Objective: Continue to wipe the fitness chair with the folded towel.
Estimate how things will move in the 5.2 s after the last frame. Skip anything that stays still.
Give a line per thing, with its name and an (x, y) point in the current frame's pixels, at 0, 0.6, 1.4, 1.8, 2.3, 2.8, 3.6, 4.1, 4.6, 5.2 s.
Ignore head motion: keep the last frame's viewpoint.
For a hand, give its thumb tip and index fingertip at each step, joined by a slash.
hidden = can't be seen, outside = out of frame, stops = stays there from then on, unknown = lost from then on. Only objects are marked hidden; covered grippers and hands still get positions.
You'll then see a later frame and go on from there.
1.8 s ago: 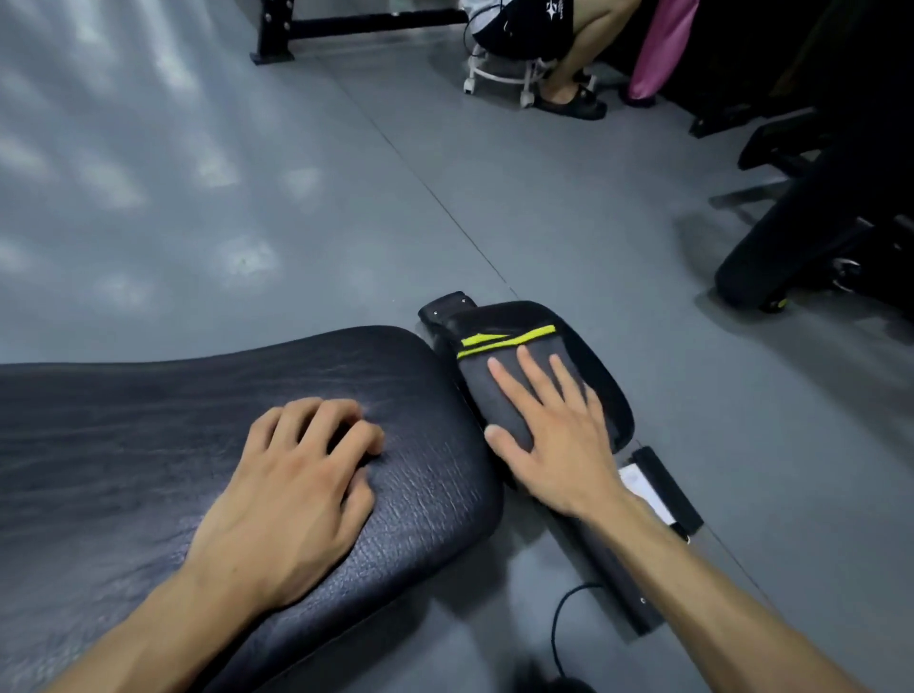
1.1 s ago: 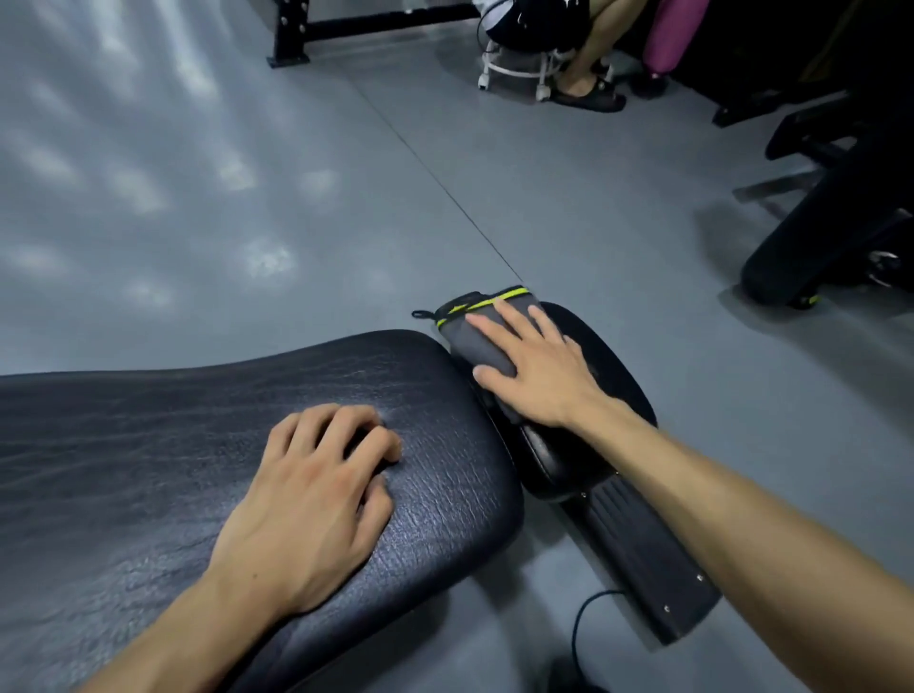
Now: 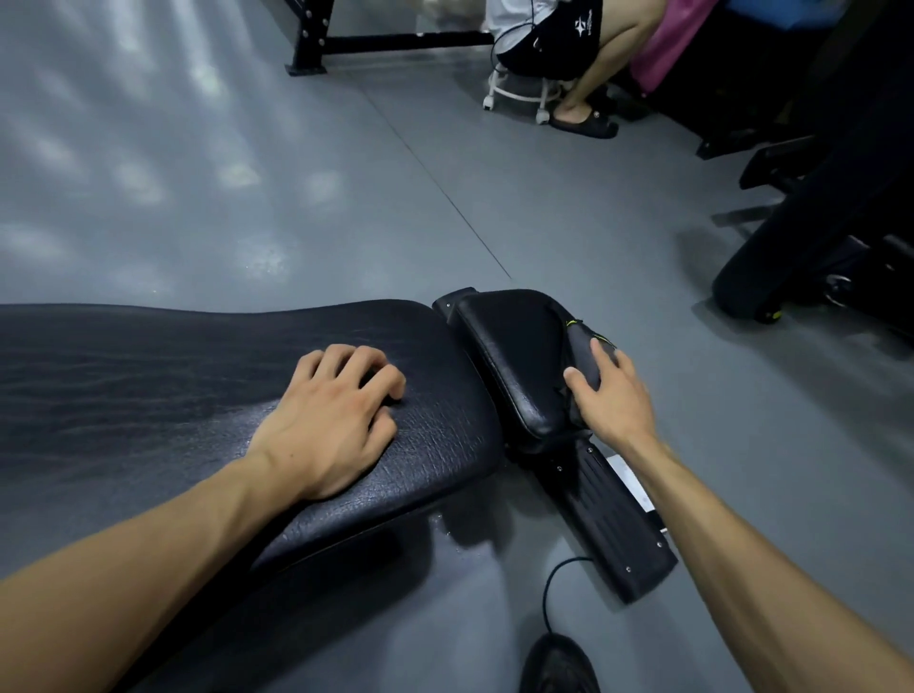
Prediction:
gray towel with yellow trim: (584, 360) (554, 382) (451, 462) (435, 410) (377, 445) (358, 438) (342, 405) (276, 332) (355, 335) (291, 491)
left hand: (384, 413)/(389, 397) (385, 428)/(388, 403) (101, 530)/(140, 454) (99, 533)/(138, 461) (95, 531)/(136, 458) (94, 528)/(136, 456) (102, 529)/(136, 459) (105, 523)/(135, 456) (105, 523)/(136, 454) (79, 533)/(111, 445)
right hand: (571, 369)/(595, 343) (538, 415)/(546, 358) (435, 502)/(441, 425) (407, 435)/(422, 376) (377, 412)/(381, 370) (319, 448)/(346, 376) (287, 418)/(328, 348) (225, 317)/(261, 287) (314, 332)/(349, 291) (223, 520)/(274, 422)

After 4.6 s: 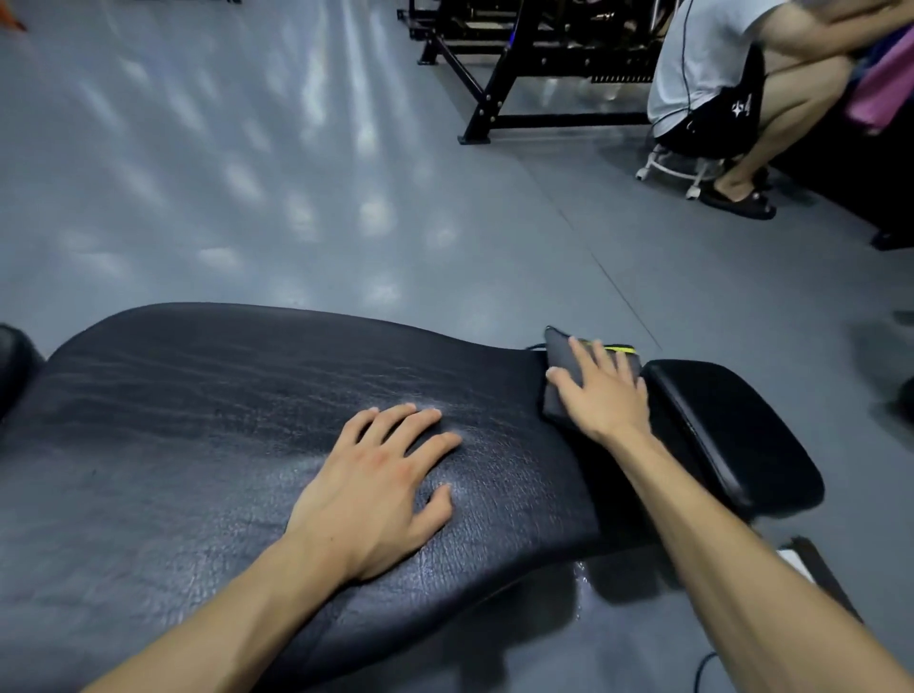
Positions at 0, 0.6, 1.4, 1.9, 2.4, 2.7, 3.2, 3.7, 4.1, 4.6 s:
gray towel with yellow trim: (580, 380) (572, 499) (576, 478) (390, 540) (354, 535) (279, 558) (337, 521) (392, 399) (359, 372) (394, 362)
left hand: (445, 489)/(450, 443) (448, 492)/(438, 432) outside/(165, 611) (115, 586)/(181, 535) (93, 509)/(154, 481) (58, 510)/(122, 479) (23, 544)/(103, 505) (59, 506)/(127, 482) (27, 476)/(107, 446) outside/(41, 434)
right hand: (552, 372)/(574, 342) (532, 509)/(553, 441) (552, 475)/(568, 424) (370, 558)/(381, 464) (332, 552)/(355, 452) (213, 580)/(276, 464) (290, 534)/(333, 446) (353, 404)/(387, 356) (335, 373)/(359, 327) (371, 365)/(393, 325)

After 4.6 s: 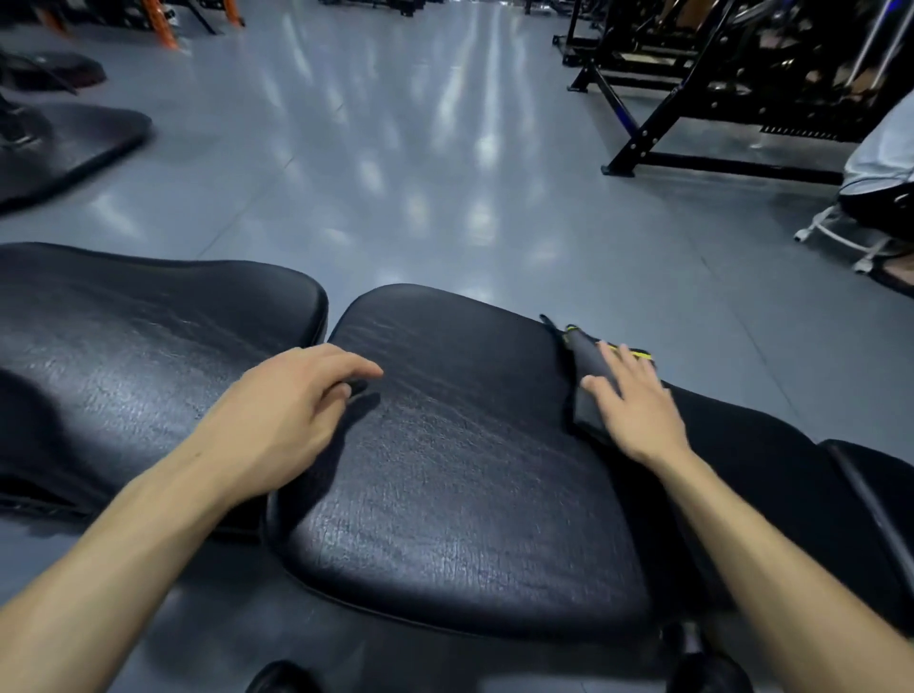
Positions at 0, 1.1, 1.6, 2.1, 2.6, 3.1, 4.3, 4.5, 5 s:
gray towel with yellow trim: (600, 380) (348, 389) (326, 482) (316, 526) (617, 600) (453, 551) (185, 316) (73, 427) (243, 300)
left hand: (340, 392)/(379, 374) (230, 372)/(280, 346) (204, 364)/(260, 332) (221, 406)/(278, 372) (258, 472)/(337, 436) (10, 530)/(102, 482) outside/(10, 284) outside/(24, 280) outside
right hand: (586, 378)/(599, 346) (343, 403)/(316, 347) (317, 521)/(289, 434) (278, 584)/(273, 470) (593, 633)/(590, 517) (409, 621)/(422, 486) (137, 323)/(168, 260) (32, 492)/(46, 378) (210, 283)/(247, 254)

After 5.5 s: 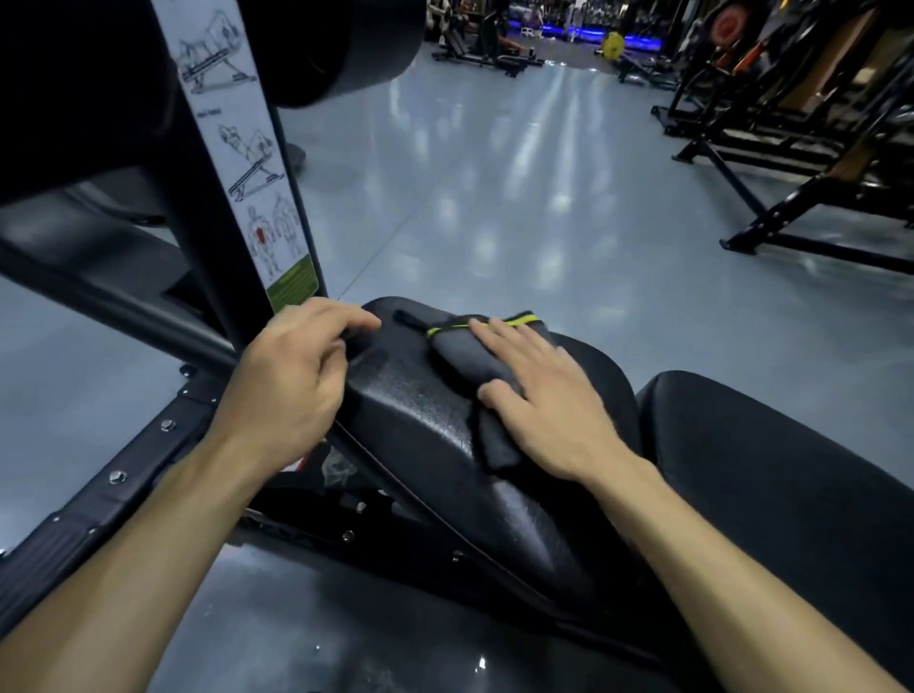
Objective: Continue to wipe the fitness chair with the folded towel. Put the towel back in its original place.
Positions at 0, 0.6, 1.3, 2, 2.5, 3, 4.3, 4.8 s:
gray towel with yellow trim: (491, 374) (359, 344) (354, 410) (453, 484) (453, 413) (588, 561) (436, 426) (466, 289)
left hand: (329, 347)/(372, 326) (215, 332)/(267, 301) (171, 371)/(239, 338) (287, 356)/(342, 328) (349, 363)/(405, 331) (433, 439)/(507, 412) (352, 366)/(345, 345) (406, 143)/(407, 166)
right hand: (488, 383)/(474, 324) (312, 351)/(307, 324) (325, 490)/(319, 393) (410, 533)/(420, 429) (421, 431)/(438, 349) (567, 598)/(565, 502) (518, 321)/(442, 350) (511, 291)/(482, 321)

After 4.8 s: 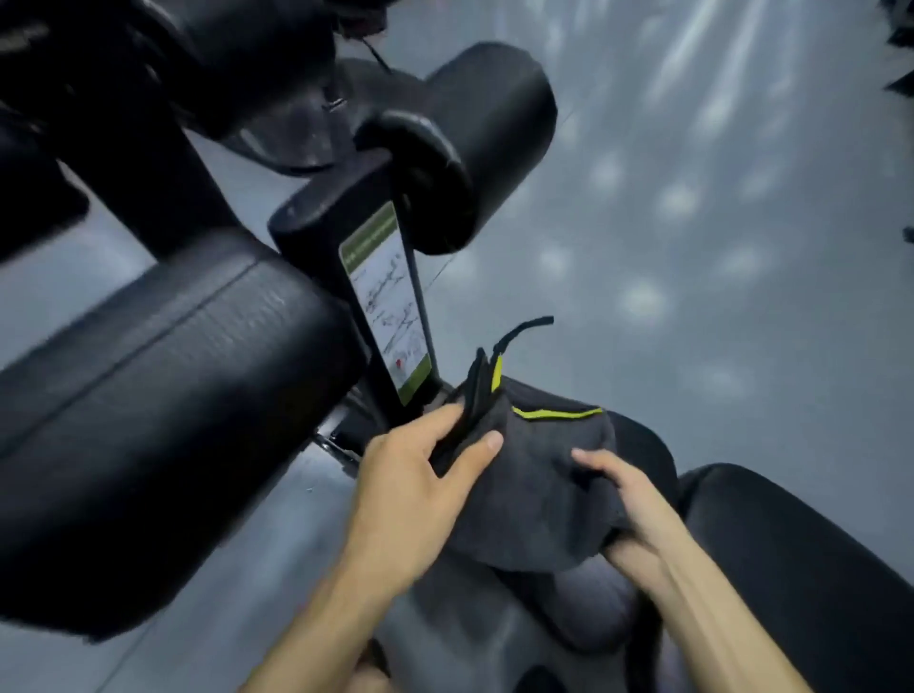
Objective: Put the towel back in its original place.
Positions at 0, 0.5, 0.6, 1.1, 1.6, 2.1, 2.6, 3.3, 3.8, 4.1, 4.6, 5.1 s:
gray towel with yellow trim: (526, 479) hidden hidden hidden hidden hidden outside outside outside outside outside outside

